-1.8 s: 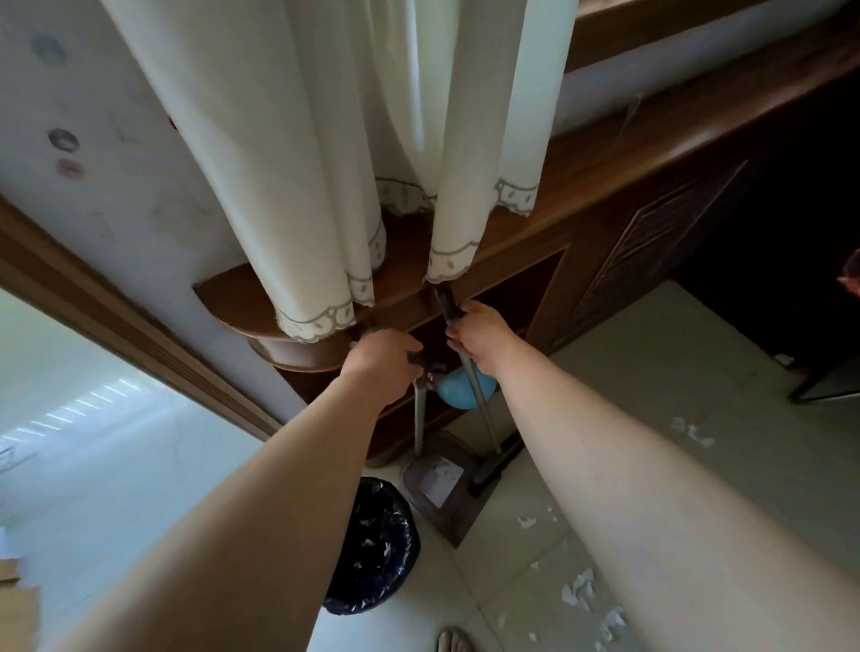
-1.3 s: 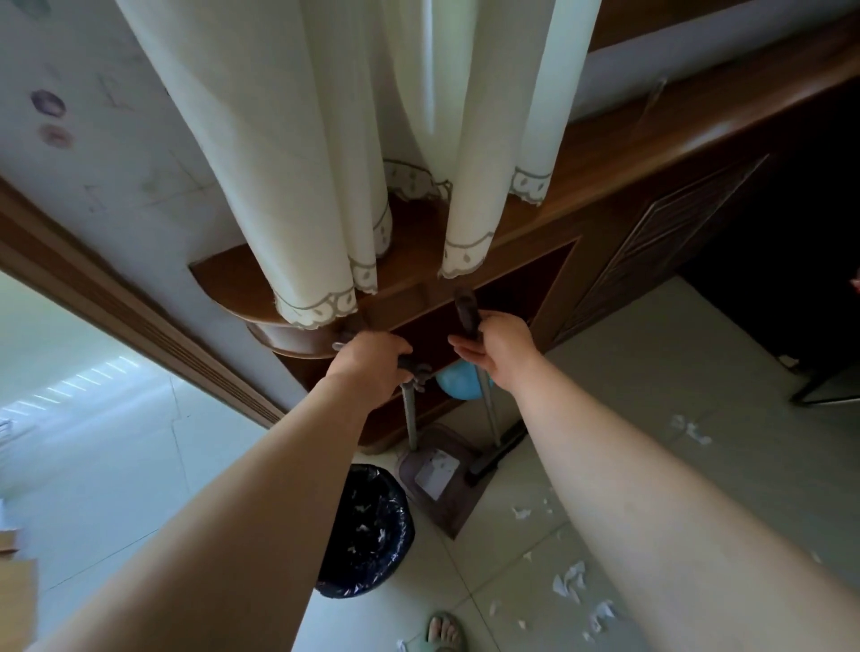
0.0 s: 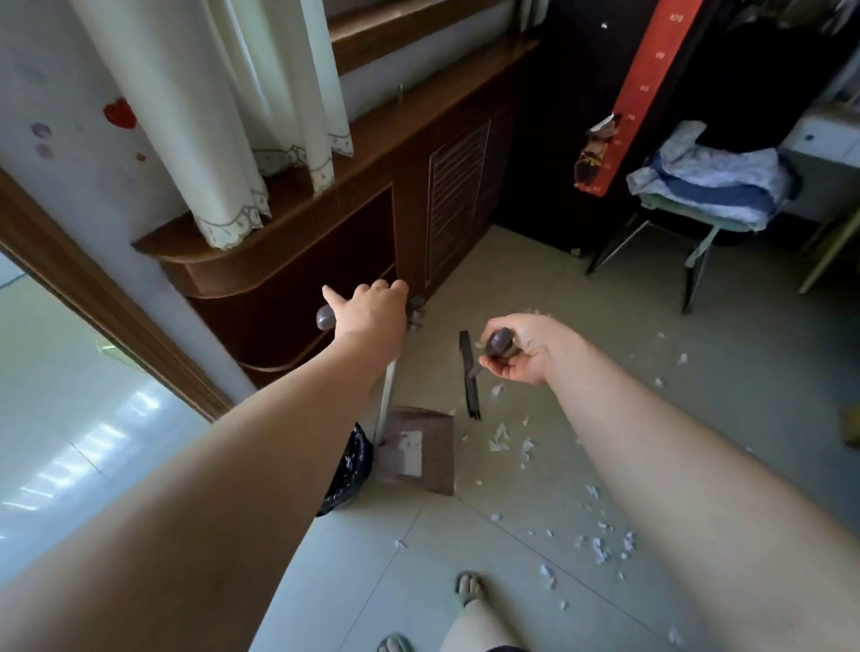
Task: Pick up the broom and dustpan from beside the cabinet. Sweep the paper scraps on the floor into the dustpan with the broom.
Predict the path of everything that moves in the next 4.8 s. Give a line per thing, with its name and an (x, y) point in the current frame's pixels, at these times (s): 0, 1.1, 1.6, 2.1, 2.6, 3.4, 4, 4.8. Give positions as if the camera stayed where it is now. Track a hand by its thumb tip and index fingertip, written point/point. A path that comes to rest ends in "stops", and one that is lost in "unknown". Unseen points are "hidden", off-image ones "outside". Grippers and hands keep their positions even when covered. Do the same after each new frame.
grey long-handled broom: (476, 370) (586, 574) (563, 598) outside outside outside outside outside
mauve long-handled dustpan: (410, 449) outside outside outside outside outside outside outside
left hand: (382, 322)/(396, 296) (458, 564)/(431, 577) (443, 621)/(434, 645) outside outside outside outside outside
right hand: (480, 341)/(489, 341) (579, 552)/(589, 556) (609, 621)/(614, 631) outside outside outside outside outside

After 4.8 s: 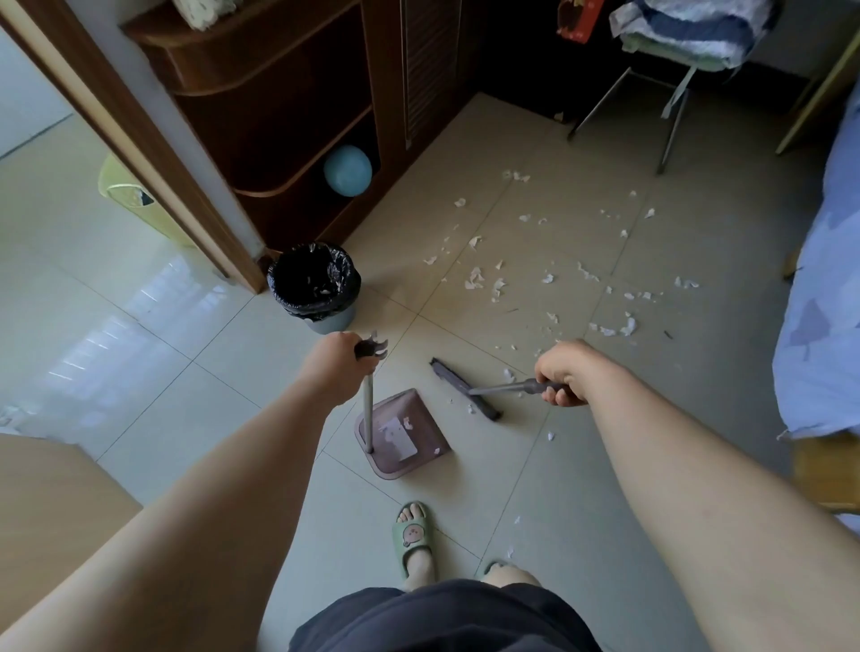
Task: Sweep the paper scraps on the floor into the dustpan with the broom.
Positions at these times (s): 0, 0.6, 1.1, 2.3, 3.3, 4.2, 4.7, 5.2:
grey long-handled broom: (488, 390) (523, 421) (548, 413) (528, 392) (517, 391) (426, 397) (430, 411) (421, 431)
mauve long-handled dustpan: (399, 433) (438, 461) (485, 432) (450, 413) (437, 436) (327, 441) (346, 427) (335, 436)
left hand: (368, 359)/(359, 365) (403, 376)/(396, 379) (448, 360)/(434, 358) (444, 337)/(438, 340) (380, 369)/(375, 375) (313, 357)/(303, 372) (329, 346)/(321, 361) (330, 359)/(326, 363)
right hand: (552, 383)/(546, 388) (616, 400)/(616, 415) (627, 408)/(622, 415) (628, 406)/(620, 411) (591, 400)/(583, 404) (519, 406)/(515, 407) (515, 420)/(511, 422) (509, 452)/(502, 459)

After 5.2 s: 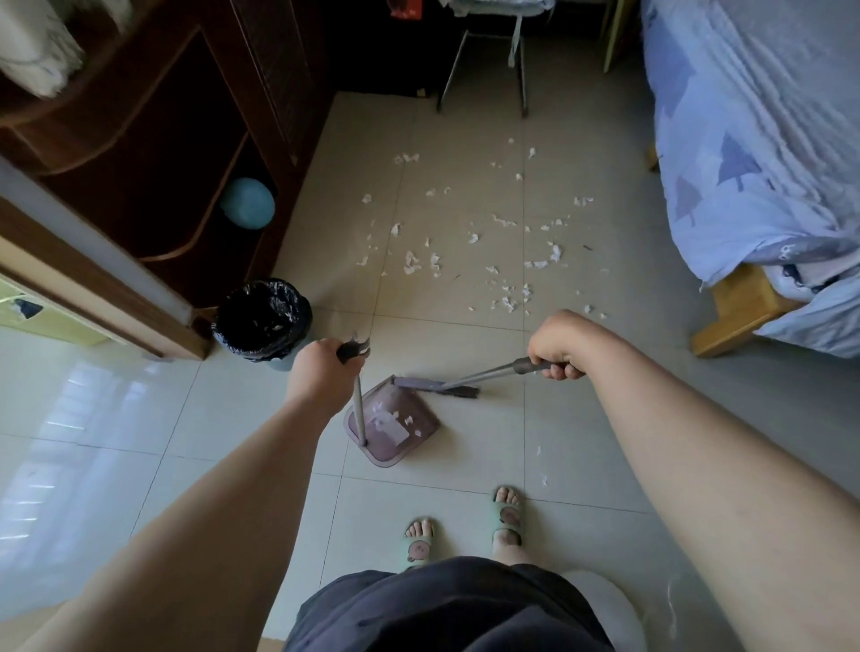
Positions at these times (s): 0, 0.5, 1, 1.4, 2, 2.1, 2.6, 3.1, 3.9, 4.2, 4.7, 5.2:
grey long-handled broom: (465, 380) (539, 417) (571, 496) (552, 448) (625, 477) (608, 467) (551, 406) (512, 448) (502, 384) (520, 355) (555, 322) (594, 327)
mauve long-handled dustpan: (390, 422) (433, 438) (454, 456) (442, 450) (482, 447) (484, 446) (452, 448) (396, 450) (420, 409) (446, 381) (498, 362) (503, 325)
left hand: (356, 357)/(351, 363) (403, 368)/(395, 367) (424, 373)/(419, 374) (419, 369)/(415, 371) (444, 366)/(440, 365) (446, 369)/(441, 368) (406, 345)/(404, 349) (381, 342)/(357, 345) (381, 301)/(351, 307) (395, 297)/(376, 305) (417, 295)/(396, 310) (429, 275)/(404, 295)
right hand: (544, 363)/(543, 370) (604, 434)/(600, 437) (603, 502)/(595, 506) (606, 457)/(596, 455) (661, 498)/(655, 499) (636, 488)/(625, 486) (619, 430)/(619, 436) (589, 429)/(598, 432) (587, 364)/(591, 371) (596, 328)/(607, 330) (626, 285)/(624, 278) (643, 295)/(662, 286)

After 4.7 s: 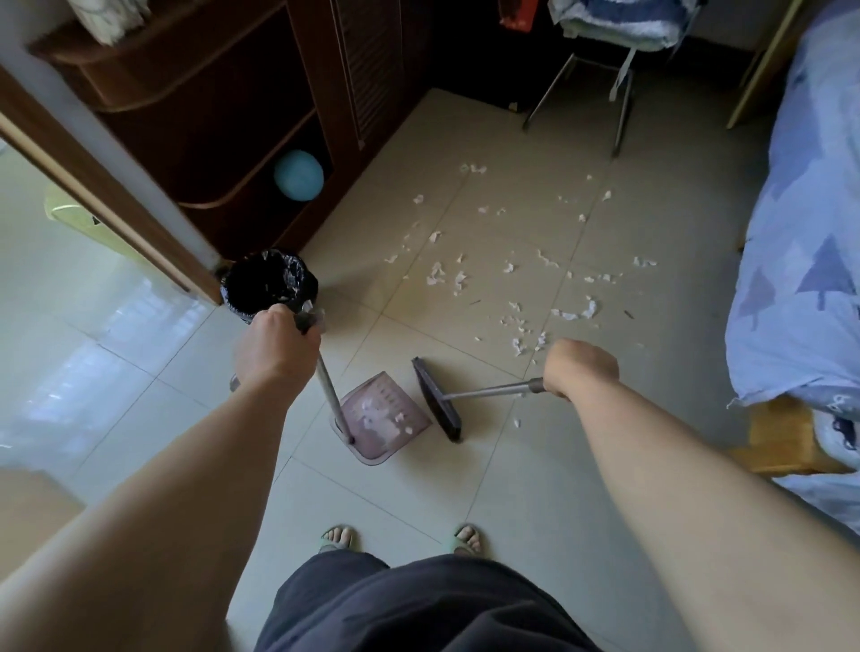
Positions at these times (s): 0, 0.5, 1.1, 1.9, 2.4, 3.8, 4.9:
grey long-handled broom: (470, 394) (509, 415) (456, 450) (523, 386) (560, 389) (592, 317) (735, 367)
mauve long-handled dustpan: (379, 418) (395, 381) (438, 376) (436, 359) (462, 392) (505, 359) (649, 399)
left hand: (312, 323)/(288, 331) (318, 308)/(292, 320) (333, 329)/(311, 345) (370, 293)/(342, 304) (400, 307)/(370, 319) (487, 283)/(462, 284) (601, 314)/(576, 317)
right hand: (557, 382)/(563, 372) (578, 399)/(597, 397) (525, 432)/(556, 428) (591, 394)/(603, 387) (641, 391)/(642, 384) (690, 344)/(682, 340) (780, 348)/(770, 361)

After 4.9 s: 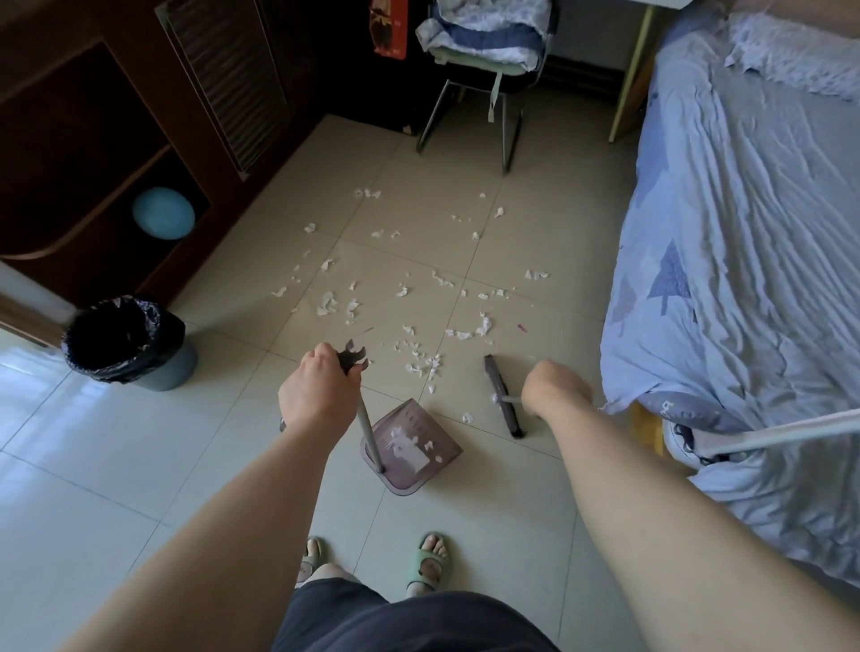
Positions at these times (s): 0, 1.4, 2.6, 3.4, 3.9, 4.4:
grey long-handled broom: (509, 399) (403, 356) (404, 288) (392, 271) (391, 261) (357, 269)
mauve long-handled dustpan: (408, 448) (321, 412) (334, 343) (346, 349) (327, 333) (290, 316)
cluster of white paper scraps: (423, 363) (376, 345) (366, 296) (359, 347) (341, 331) (304, 314)
left hand: (351, 360)/(329, 365) (275, 331)/(253, 337) (290, 283)/(272, 299) (287, 291)/(267, 305) (260, 279)/(242, 295) (242, 252)/(224, 267)
right hand: (542, 378)/(543, 389) (444, 359)/(444, 357) (443, 271)/(438, 273) (439, 230)/(442, 223) (434, 247)/(431, 246) (409, 258)/(405, 261)

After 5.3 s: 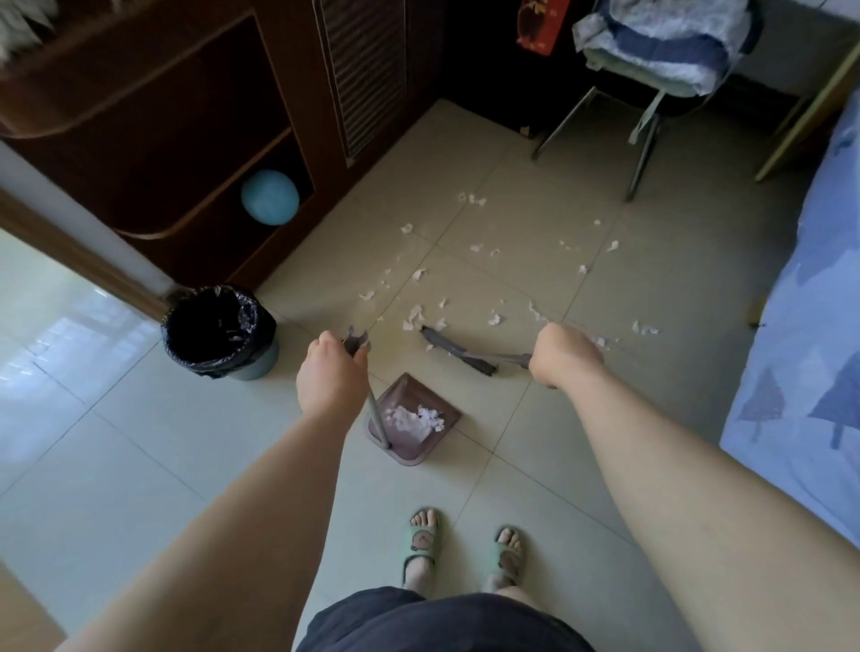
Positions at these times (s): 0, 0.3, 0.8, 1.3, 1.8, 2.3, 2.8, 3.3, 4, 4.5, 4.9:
grey long-handled broom: (481, 355) (471, 401) (485, 390) (482, 395) (487, 410) (490, 377) (510, 411) (657, 402) (713, 412) (742, 408) (723, 379)
mauve long-handled dustpan: (411, 418) (407, 423) (409, 432) (407, 429) (414, 439) (409, 424) (422, 434) (507, 432) (615, 418) (628, 429) (628, 421)
cluster of white paper scraps: (425, 419) (422, 424) (418, 439) (413, 438) (421, 449) (414, 433) (425, 445) (508, 442) (617, 427) (630, 436) (630, 428)
left hand: (359, 344)/(337, 351) (373, 359)/(352, 368) (370, 379)/(352, 391) (366, 385)/(350, 396) (363, 390)/(350, 398) (359, 381)/(348, 391) (388, 379)/(374, 391) (481, 364)/(464, 367) (583, 363)/(570, 370) (593, 365)/(579, 368) (589, 357)/(576, 364)
right hand: (545, 365)/(545, 360) (546, 374)/(560, 371) (590, 380)/(585, 374) (559, 397)/(553, 389) (569, 390)/(588, 380) (555, 390)/(550, 385) (614, 416)/(623, 406) (745, 443)/(751, 445) (805, 424)/(810, 424) (821, 396)/outside (802, 375)/(809, 373)

